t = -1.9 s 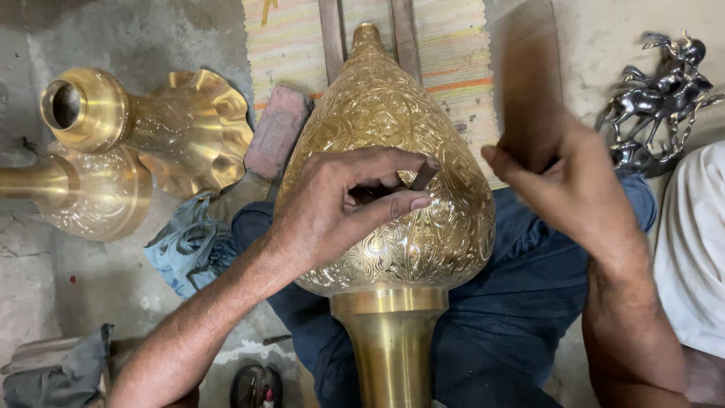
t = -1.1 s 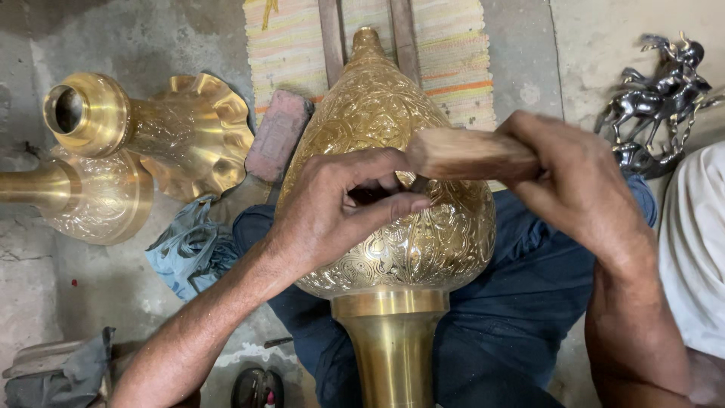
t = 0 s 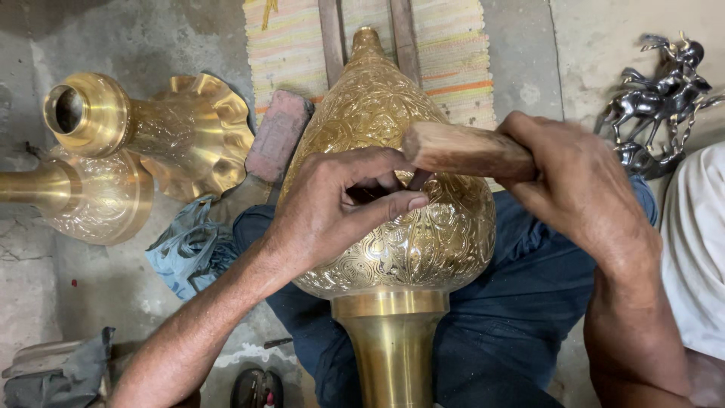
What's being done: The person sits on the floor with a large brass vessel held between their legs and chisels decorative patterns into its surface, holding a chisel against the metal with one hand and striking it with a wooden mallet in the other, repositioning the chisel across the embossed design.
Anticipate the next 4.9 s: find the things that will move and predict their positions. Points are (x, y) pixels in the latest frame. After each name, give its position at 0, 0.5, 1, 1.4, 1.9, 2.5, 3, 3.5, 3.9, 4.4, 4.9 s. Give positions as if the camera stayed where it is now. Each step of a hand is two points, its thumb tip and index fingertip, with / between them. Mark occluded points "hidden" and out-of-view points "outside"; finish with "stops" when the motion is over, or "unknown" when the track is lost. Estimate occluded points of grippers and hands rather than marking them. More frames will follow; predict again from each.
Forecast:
wooden mallet stick: (478, 153) (480, 150) (497, 142) (482, 153) (486, 153) (496, 145) (478, 155) (482, 155) (484, 148) (407, 154) (424, 136)
small dark metal chisel: (418, 181) (416, 182) (419, 179) (416, 183) (418, 183) (419, 177) (418, 180) (416, 180) (420, 175) (240, 254) (302, 251)
left hand: (418, 204)/(421, 170) (419, 206)/(417, 175) (416, 205)/(415, 173) (418, 207)/(418, 169) (417, 206)/(417, 171) (416, 204)/(419, 171) (415, 204)/(419, 169) (415, 206)/(417, 170) (416, 204)/(418, 171) (248, 251)/(248, 253) (309, 255)/(301, 251)
right hand: (505, 164)/(511, 154) (498, 164)/(509, 145) (508, 159)/(510, 147) (506, 166)/(512, 140) (504, 166)/(515, 147) (510, 164)/(518, 158) (509, 170)/(505, 148) (504, 178)/(506, 144) (511, 174)/(509, 164) (417, 243)/(444, 136) (425, 223)/(462, 131)

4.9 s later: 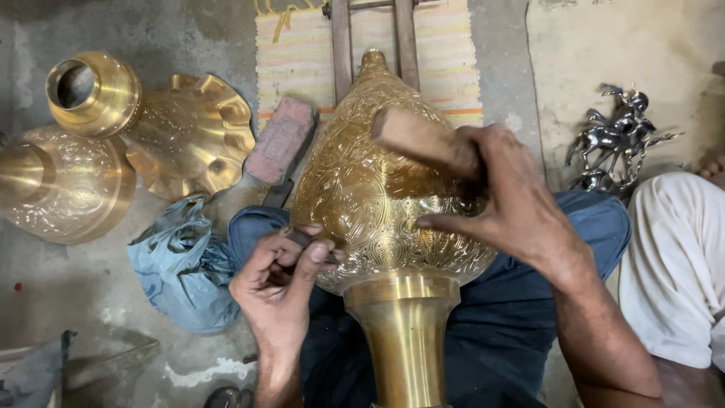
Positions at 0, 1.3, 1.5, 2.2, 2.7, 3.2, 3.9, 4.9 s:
wooden mallet stick: (433, 144) (446, 93) (433, 84) (438, 70) (443, 37) (443, 60) (445, 71) (483, 62)
small dark metal chisel: (310, 245) (397, 140) stops
left hand: (317, 249)/(309, 245) (410, 161)/(401, 137) (411, 158)/(401, 136) (408, 160)/(391, 144) (409, 160)/(391, 142) (411, 157)/(394, 139) (409, 158)/(396, 129) (411, 163)/(397, 133)
right hand: (430, 225)/(466, 143) (463, 118)/(450, 71) (460, 106)/(450, 66) (471, 94)/(472, 69) (471, 79)/(477, 62) (468, 97)/(470, 75) (469, 96)/(470, 77) (468, 109)/(478, 99)

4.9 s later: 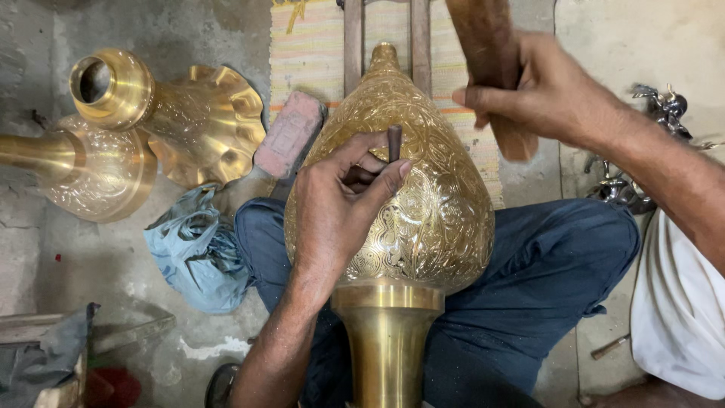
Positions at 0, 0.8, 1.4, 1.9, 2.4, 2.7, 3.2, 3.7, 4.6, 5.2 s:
wooden mallet stick: (493, 62) (449, 111) (480, 44) (463, 94) (455, 108) (495, 49) (480, 98) (493, 149) (478, 103) (473, 95)
small dark metal chisel: (394, 147) (398, 149) (398, 146) (398, 146) (400, 151) (400, 150) (403, 151) (341, 154) (407, 148) (404, 150)
left hand: (405, 169)/(393, 137) (407, 168)/(398, 137) (407, 169)/(399, 138) (407, 171)/(398, 138) (406, 173)/(398, 142) (405, 175)/(397, 141) (407, 173)/(401, 137) (352, 172)/(344, 138) (412, 174)/(409, 142) (410, 176)/(407, 144)
right hand: (474, 112)/(486, 101) (480, 119)/(487, 111) (475, 96)/(482, 82) (480, 104)/(485, 95) (482, 124)/(492, 107) (492, 119)/(491, 99) (497, 133)/(512, 108) (523, 174)/(535, 147) (502, 125)/(500, 87) (502, 116)/(510, 97)

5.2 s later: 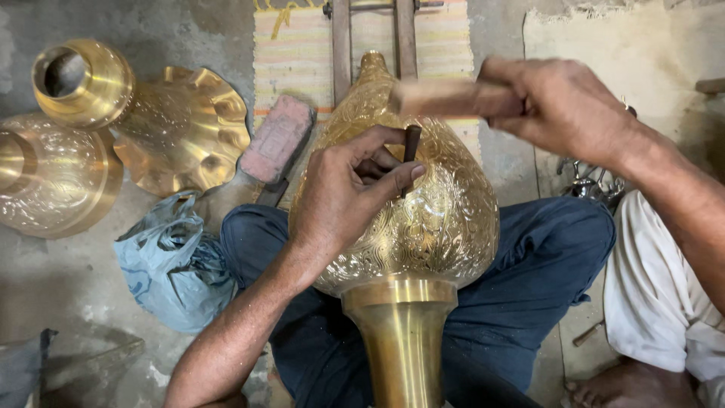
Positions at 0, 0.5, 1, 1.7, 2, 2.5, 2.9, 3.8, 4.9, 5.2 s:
wooden mallet stick: (464, 100) (467, 96) (476, 85) (465, 115) (465, 114) (470, 101) (466, 122) (488, 122) (490, 111) (491, 127)
small dark metal chisel: (410, 147) (409, 149) (408, 149) (411, 153) (411, 152) (411, 147) (412, 157) (421, 169) stops
left hand: (418, 173)/(412, 143) (417, 172)/(410, 141) (414, 173)/(410, 143) (419, 176)/(411, 143) (417, 174)/(409, 141) (416, 173)/(411, 140) (418, 178)/(411, 147) (423, 194)/(421, 160) stops
right hand: (492, 120)/(498, 102) (489, 121)/(491, 100) (493, 119)/(501, 106) (491, 130)/(492, 106) (492, 128)/(497, 106) (490, 124)/(502, 112) (489, 138)/(487, 116) (502, 149)/(506, 126) (503, 151)/(506, 135) (504, 153)/(515, 146)

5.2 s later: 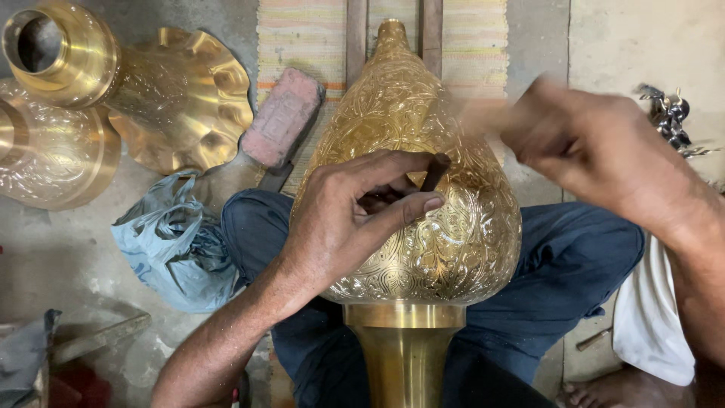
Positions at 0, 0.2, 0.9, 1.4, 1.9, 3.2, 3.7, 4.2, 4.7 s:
wooden mallet stick: (521, 121) (529, 93) (511, 125) (507, 108) (493, 109) (532, 62) (496, 106) (542, 64) (505, 72)
small dark metal chisel: (433, 176) (433, 176) (431, 178) (428, 172) (422, 160) (418, 166) (419, 162) (415, 167) (405, 169)
left hand: (434, 208)/(433, 168) (433, 208)/(430, 171) (429, 209)/(426, 172) (427, 204)/(427, 163) (423, 188)/(422, 153) (420, 195)/(419, 161) (419, 191)/(418, 153) (415, 194)/(413, 155) (407, 197)/(404, 160)
right hand: (531, 153)/(545, 145) (525, 152)/(535, 130) (530, 158)/(542, 138) (515, 147)/(527, 123) (516, 142)/(512, 93) (523, 134)/(541, 119) (515, 130)/(526, 112) (511, 133)/(523, 110) (512, 141)/(532, 123)

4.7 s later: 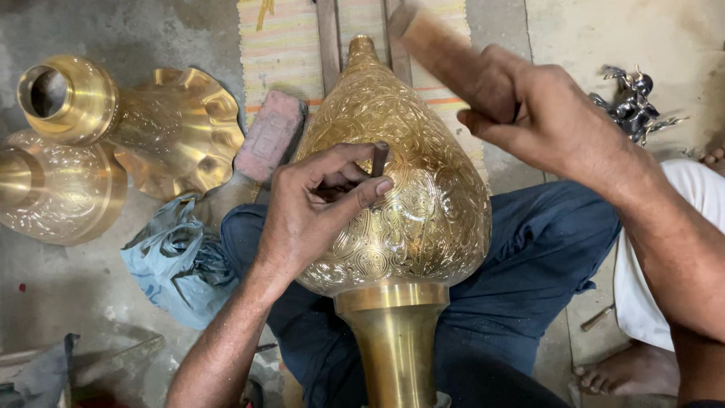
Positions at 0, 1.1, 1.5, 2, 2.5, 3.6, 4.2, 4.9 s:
wooden mallet stick: (462, 68) (504, 147) (484, 178) (455, 181) (424, 185) (434, 198) (437, 203) (446, 223)
small dark metal chisel: (378, 164) (290, 227) (369, 271) (370, 245) hidden hidden hidden hidden
left hand: (383, 189)/(377, 157) (306, 226)/(286, 209) (381, 267)/(361, 257) (385, 246)/(361, 236) (386, 242)/(366, 230) (393, 250)/(365, 239) (387, 249)/(356, 236) (390, 254)/(366, 244)
right hand: (479, 129)/(494, 111) (501, 169)/(514, 144) (502, 191)/(514, 173) (488, 179)/(488, 154) (479, 157)/(466, 133) (502, 180)/(485, 143) (513, 174)/(488, 148) (516, 186)/(487, 159)

